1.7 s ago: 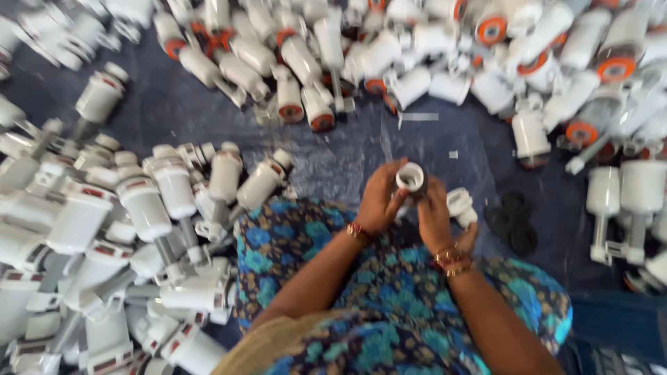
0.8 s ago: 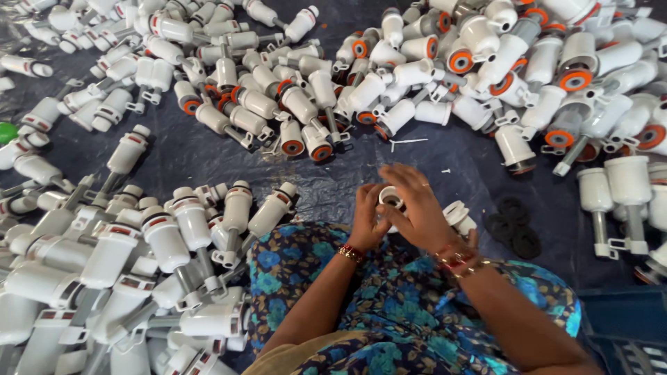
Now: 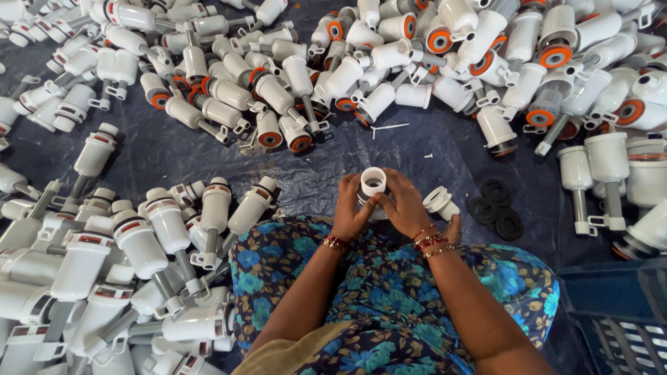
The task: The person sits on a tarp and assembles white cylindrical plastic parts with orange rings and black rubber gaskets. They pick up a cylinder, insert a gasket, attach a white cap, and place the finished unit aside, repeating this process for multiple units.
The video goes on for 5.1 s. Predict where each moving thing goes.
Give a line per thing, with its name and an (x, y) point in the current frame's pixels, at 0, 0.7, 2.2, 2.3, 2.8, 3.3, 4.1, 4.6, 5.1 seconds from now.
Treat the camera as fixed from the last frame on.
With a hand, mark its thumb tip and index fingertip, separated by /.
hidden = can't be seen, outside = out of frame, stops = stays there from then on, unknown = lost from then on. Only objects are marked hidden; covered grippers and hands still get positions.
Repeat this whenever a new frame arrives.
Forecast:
white valve assembly with cap and black gasket: (373, 186) (371, 187) hidden hidden (177, 295) stops
white slotted plastic cap: (441, 203) (441, 203) (433, 187) (424, 187) (396, 187) (388, 184) (397, 184) (396, 186) (393, 182)
white cylinder with orange ring and grey stem: (182, 110) (182, 110) (182, 110) (182, 110) (182, 110) (182, 110) (182, 110) (189, 104) (318, 105)
white cylinder with orange ring and grey stem: (297, 76) (297, 76) (297, 76) (297, 76) (297, 76) (297, 76) (460, 143) (483, 178) (483, 178)
white cylinder with orange ring and grey stem: hidden hidden hidden hidden hidden hidden (404, 156) (437, 157) (437, 157)
white cylinder with orange ring and grey stem: (294, 132) (294, 132) (294, 132) (294, 132) (294, 132) (294, 132) (356, 137) (400, 156) (400, 156)
white cylinder with orange ring and grey stem: (273, 93) (273, 93) (273, 93) (273, 93) (273, 93) (278, 77) (314, 119) (319, 118) (383, 124)
white cylinder with orange ring and grey stem: (221, 112) (221, 112) (221, 112) (221, 112) (221, 112) (221, 112) (221, 112) (224, 101) (348, 137)
left hand: (375, 199)/(365, 176) (363, 199)/(365, 177) (328, 181)/(321, 164) (340, 190)/(336, 175) (347, 160)/(330, 136) (296, 85)/(258, 77) (341, 104)/(337, 98) (245, 110)/(208, 100) (349, 165)/(331, 133)
right hand: (374, 195)/(379, 170) (375, 201)/(377, 175) (432, 190)/(434, 186) (414, 198)/(433, 182) (387, 193)/(405, 174) (382, 188)/(394, 171) (388, 188)/(403, 171) (388, 189)/(401, 173) (386, 188)/(397, 173)

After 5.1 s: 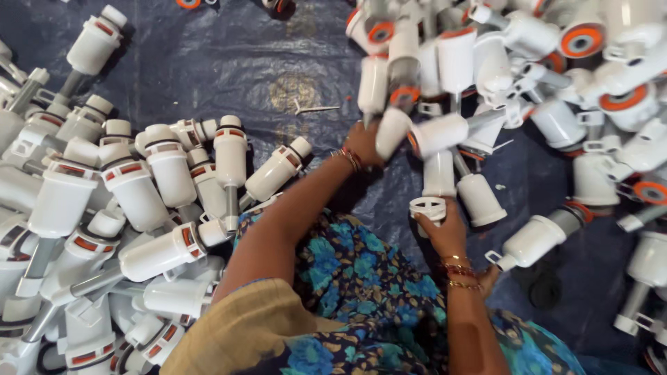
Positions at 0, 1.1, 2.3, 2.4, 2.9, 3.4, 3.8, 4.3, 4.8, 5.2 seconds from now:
white valve assembly with cap and black gasket: (162, 253) (162, 253) (119, 199) (127, 199) (168, 173) (171, 184) stops
white slotted plastic cap: (427, 211) (436, 226) (448, 233) (448, 236) (516, 282) (595, 312) (390, 241) (396, 229) (396, 228) (395, 237)
white cylinder with orange ring and grey stem: (372, 83) (367, 114) stops
white cylinder with orange ring and grey stem: (440, 134) (454, 151) stops
white cylinder with orange ring and grey stem: (393, 131) (411, 167) stops
white valve assembly with cap and black gasket: (230, 154) (230, 154) (230, 131) (233, 132) (239, 125) (239, 134) stops
left hand: (383, 169)/(376, 123) (273, 233)/(274, 210) (217, 339)/(227, 280) (217, 330)/(226, 278) (183, 300)/(168, 261) (212, 185)/(274, 160) (399, 224)/(403, 227) (388, 212)/(393, 224) (391, 222)/(388, 217) (397, 226)/(394, 223)
right hand: (418, 217)/(436, 202) (425, 234)/(449, 224) (440, 237)/(464, 226) (438, 238)/(465, 226) (568, 308)/(518, 270) (635, 302)/(572, 266) (406, 230)/(405, 225) (424, 238)/(458, 215) outside (526, 288)/(512, 241)

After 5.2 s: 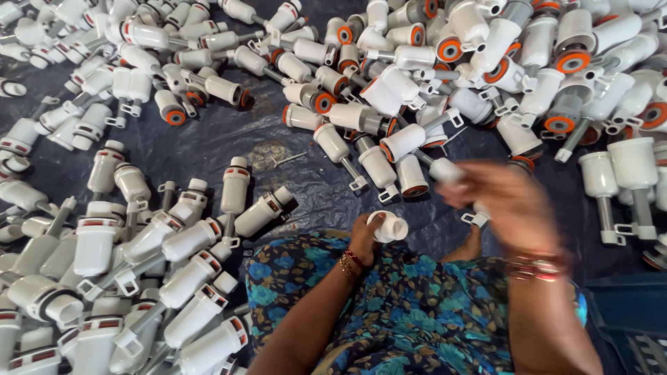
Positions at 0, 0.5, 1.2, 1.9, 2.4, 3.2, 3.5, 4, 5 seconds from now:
white slotted plastic cap: (388, 227) (385, 225) (391, 214) (470, 185) (447, 195) (361, 198) (361, 198) (361, 198) (284, 189)
white cylinder with orange ring and grey stem: (330, 143) (330, 143) (330, 143) (335, 143) (328, 151) (408, 213) (398, 217) (390, 221) (409, 217)
left hand: (382, 214)/(382, 215) (372, 210)/(382, 212) (357, 203)/(383, 215) (371, 176)/(355, 167) (347, 178)/(331, 183) (387, 227)/(383, 200) (406, 240)/(389, 196) (404, 240)/(384, 204) (323, 182)/(311, 177)
right hand: (467, 198)/(451, 174) (394, 214)/(391, 211) (407, 203)/(393, 206) (491, 182)/(470, 179) (473, 184)/(455, 183) (407, 234)/(417, 198) (395, 233)/(405, 200) (399, 228)/(400, 204) (410, 217)/(408, 199)

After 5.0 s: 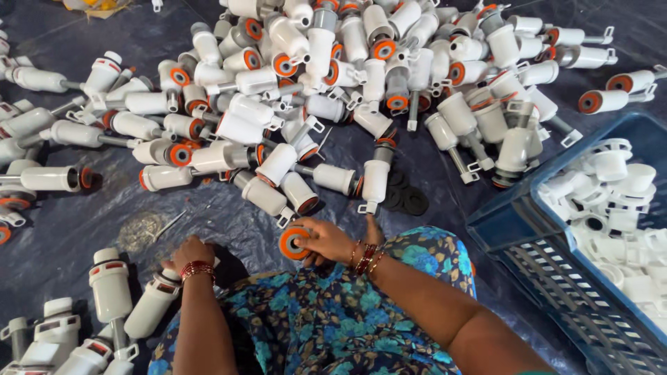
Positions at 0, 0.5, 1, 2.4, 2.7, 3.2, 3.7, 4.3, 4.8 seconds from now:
white slotted plastic cap: (172, 270) (255, 250) (284, 260) (298, 268) (297, 269) (295, 267) (306, 262) (300, 263) (296, 262)
left hand: (212, 242)/(198, 243) (257, 252)/(253, 242) (261, 254)/(270, 252) (280, 253)/(288, 248) (280, 253)/(288, 248) (278, 253)/(288, 248) (290, 257)/(294, 245) (284, 256)/(290, 247) (277, 255)/(286, 244)
right hand: (299, 241)/(292, 223) (297, 235)/(293, 222) (292, 249)/(287, 237) (302, 252)/(303, 242) (302, 253)/(303, 243) (302, 254)/(302, 243) (309, 246)/(303, 238) stops

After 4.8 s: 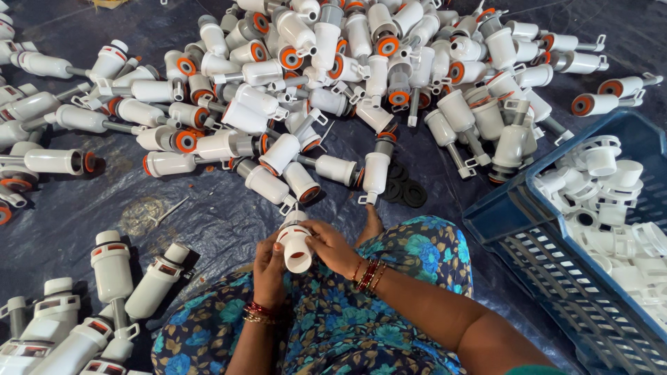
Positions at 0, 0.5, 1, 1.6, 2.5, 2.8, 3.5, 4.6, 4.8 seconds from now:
white slotted plastic cap: (295, 250) (302, 261) (304, 268) (295, 252) (294, 243) (294, 246) (295, 250) (259, 233) (262, 230)
white cylinder with orange ring and grey stem: (295, 223) (298, 227) (298, 229) (293, 222) (293, 218) (295, 218) (301, 219) (300, 237) (300, 237)
left hand: (276, 243)/(285, 233) (291, 247)/(293, 239) (298, 251)/(296, 243) (281, 242)/(279, 236) (274, 242)/(283, 230) (311, 259)/(283, 226) (299, 258)/(288, 230) (266, 229)/(268, 215) (274, 225)/(270, 211)
right hand: (305, 238)/(299, 224) (301, 247)/(303, 235) (300, 254)/(303, 241) (301, 239)/(302, 228) (304, 234)/(301, 224) (301, 239)/(300, 225) (303, 240)/(301, 221) (290, 258)/(296, 215) (293, 260)/(296, 215)

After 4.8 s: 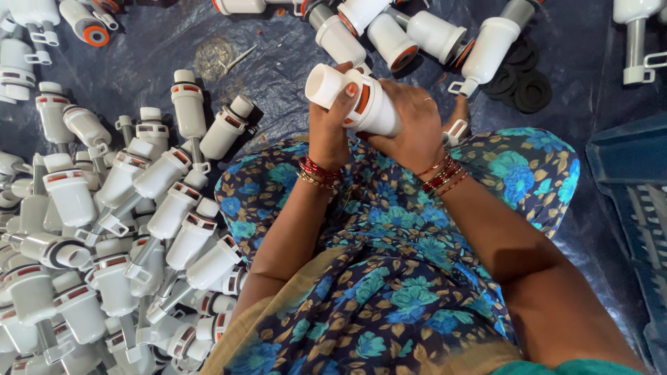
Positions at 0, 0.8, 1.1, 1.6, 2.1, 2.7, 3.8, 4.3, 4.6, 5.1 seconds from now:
white slotted plastic cap: (336, 91) (349, 105) (348, 91) (355, 118) (355, 124) (359, 122) (362, 178) (358, 154) (358, 178) (366, 196)
white cylinder with orange ring and grey stem: (379, 110) (393, 123) (386, 107) (388, 132) (386, 136) (389, 128) (392, 172) (385, 144) (385, 163) (388, 178)
left hand: (351, 88)/(350, 67) (372, 113)/(368, 78) (371, 103)/(345, 69) (380, 135)/(378, 109) (377, 136)/(373, 106) (386, 122)/(362, 98) (389, 192)/(378, 169) (387, 150)/(357, 132) (385, 181)/(364, 158) (396, 220)/(381, 195)
right hand: (364, 136)/(381, 81) (365, 143)/(382, 93) (360, 121)/(397, 71) (372, 159)/(375, 105) (370, 161)/(370, 111) (358, 147)/(367, 97) (377, 201)/(359, 148) (355, 153)/(365, 123) (358, 170)/(366, 137) (356, 192)/(352, 161)

